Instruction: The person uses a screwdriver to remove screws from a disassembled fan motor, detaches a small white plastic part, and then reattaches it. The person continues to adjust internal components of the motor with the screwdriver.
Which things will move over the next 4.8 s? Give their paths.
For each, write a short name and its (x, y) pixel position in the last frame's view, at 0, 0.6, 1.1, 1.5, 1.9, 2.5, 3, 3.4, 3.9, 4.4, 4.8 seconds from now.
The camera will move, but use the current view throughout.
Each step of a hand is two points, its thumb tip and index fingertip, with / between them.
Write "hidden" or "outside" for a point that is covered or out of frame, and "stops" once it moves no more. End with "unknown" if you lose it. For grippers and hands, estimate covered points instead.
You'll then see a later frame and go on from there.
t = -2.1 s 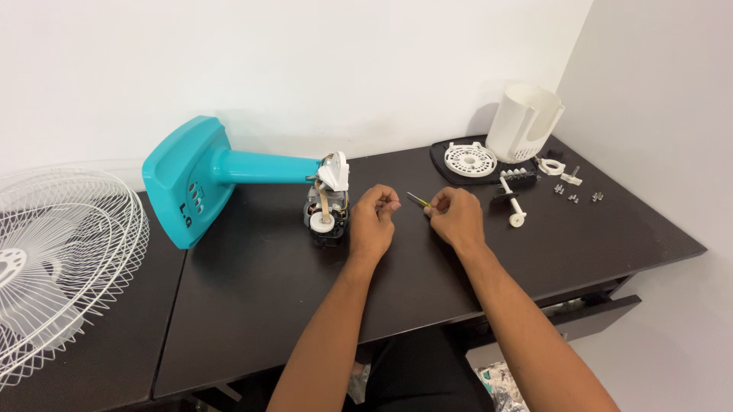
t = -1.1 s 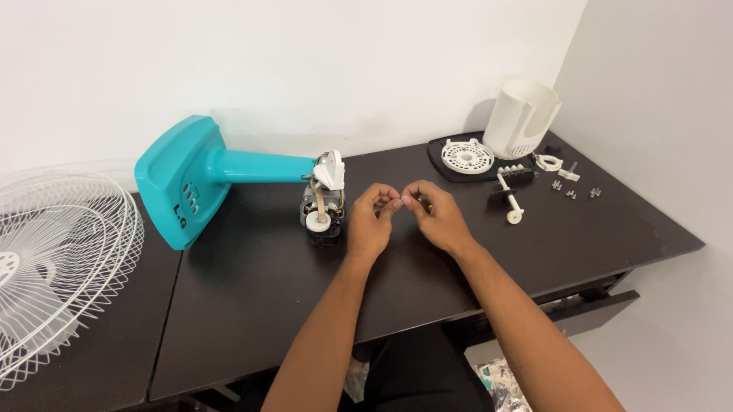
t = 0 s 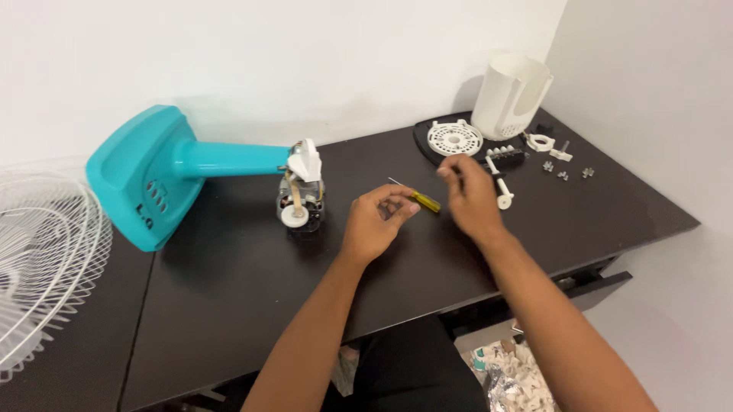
flat brass link arm: (295, 197) (295, 197) (295, 197) (295, 197) (295, 197) (295, 197) (295, 197) (297, 197) (314, 196) stops
left hand: (416, 208)/(413, 196) (492, 228)/(489, 215) (495, 234)/(492, 224) (420, 204)/(420, 198) (303, 179)/(297, 176) (293, 229)/(284, 202) (303, 233)/(288, 206) (303, 231)/(297, 212) (307, 231)/(296, 198) (303, 230)/(291, 206) (290, 214)/(285, 220)
right hand: (443, 169)/(443, 168) (547, 169)/(554, 168) (544, 168)/(553, 171) (548, 155)/(553, 159) (409, 173)/(415, 170) (367, 190)/(368, 173) (359, 188)/(362, 183) (355, 192)/(356, 183) (348, 197)/(349, 190) (359, 209)/(323, 205) (377, 192)/(363, 186)

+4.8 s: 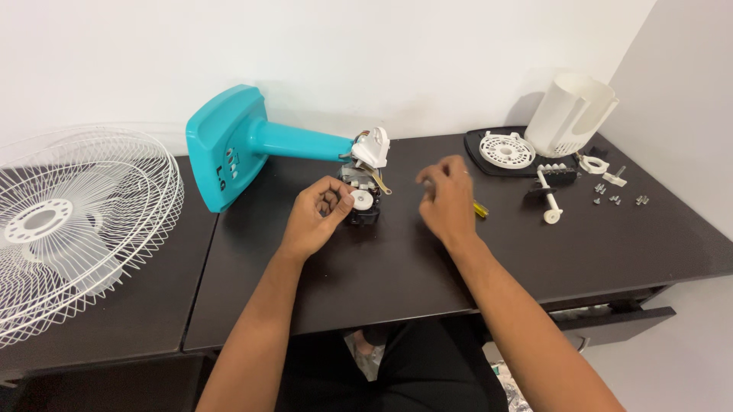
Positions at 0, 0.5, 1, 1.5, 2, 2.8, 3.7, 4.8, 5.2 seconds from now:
yellow screwdriver: (479, 209) (446, 197) (443, 170) (401, 140) (426, 142) (403, 151) (402, 155) stops
left hand: (353, 197)/(346, 203) (364, 217)/(353, 190) (365, 216)/(353, 190) (365, 214)/(352, 189) (365, 215)/(350, 188) (369, 213)/(353, 188) (355, 192)/(349, 193) (370, 217)/(349, 191) (370, 216)/(349, 193)
right hand: (432, 187)/(420, 180) (446, 198)/(458, 195) (444, 161)/(444, 158) (401, 144)/(402, 120) (405, 143)/(409, 137) (378, 159)/(419, 117) (388, 163)/(419, 124) (385, 159)/(408, 144) (388, 161)/(414, 142)

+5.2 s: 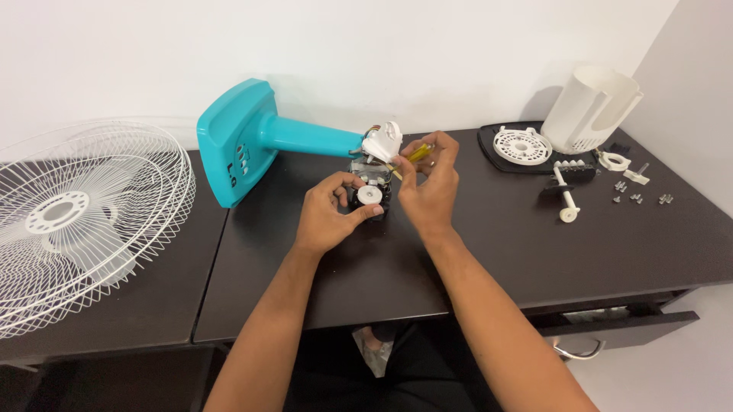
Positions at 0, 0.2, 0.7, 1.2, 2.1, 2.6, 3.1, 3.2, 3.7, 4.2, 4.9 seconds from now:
yellow screwdriver: (415, 156) (410, 161) (410, 157) (411, 151) (416, 154) (408, 156) (398, 153) (398, 151) (391, 150) (394, 151) (384, 152)
left hand: (381, 212)/(360, 189) (381, 213)/(360, 188) (380, 213)/(361, 188) (379, 211)/(360, 187) (379, 211)/(360, 187) (379, 211)/(360, 186) (380, 210)/(356, 185) (382, 209)/(354, 181) (383, 206)/(343, 178) (386, 205)/(342, 184) (390, 210)/(349, 186)
right hand: (400, 157)/(427, 138) (395, 159)/(419, 145) (398, 155)/(414, 141) (399, 151)/(423, 115) (420, 142)/(433, 131) (396, 149)/(421, 130) (387, 154)/(411, 115) (383, 158)/(410, 115) (378, 157)/(399, 112) (381, 159)/(398, 118) (368, 165)/(392, 116)

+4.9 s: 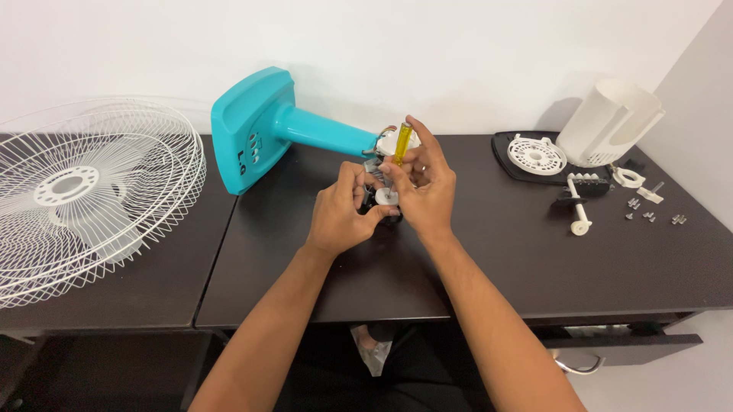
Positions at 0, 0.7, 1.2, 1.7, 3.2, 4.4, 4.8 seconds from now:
right hand: (383, 164)/(411, 117) (387, 167)/(420, 112) (390, 158)/(417, 114) (390, 161)/(422, 117) (398, 160)/(423, 115) (388, 167)/(419, 119) (399, 162)/(423, 115)

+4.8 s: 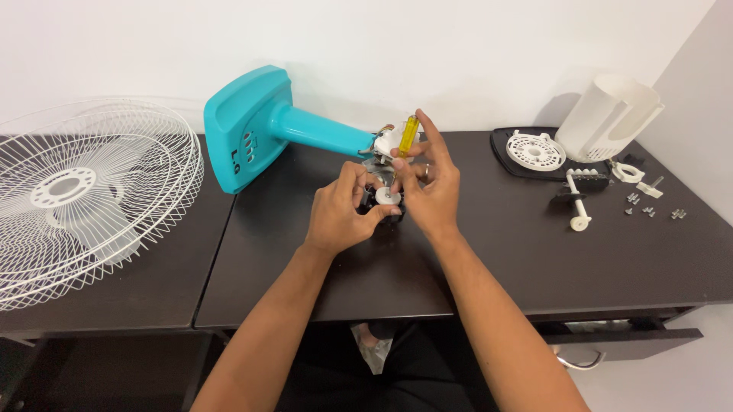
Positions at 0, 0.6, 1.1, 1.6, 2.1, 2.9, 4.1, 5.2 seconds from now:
right hand: (396, 159)/(420, 112) (386, 163)/(422, 114) (399, 160)/(438, 110) (392, 159)/(425, 113) stops

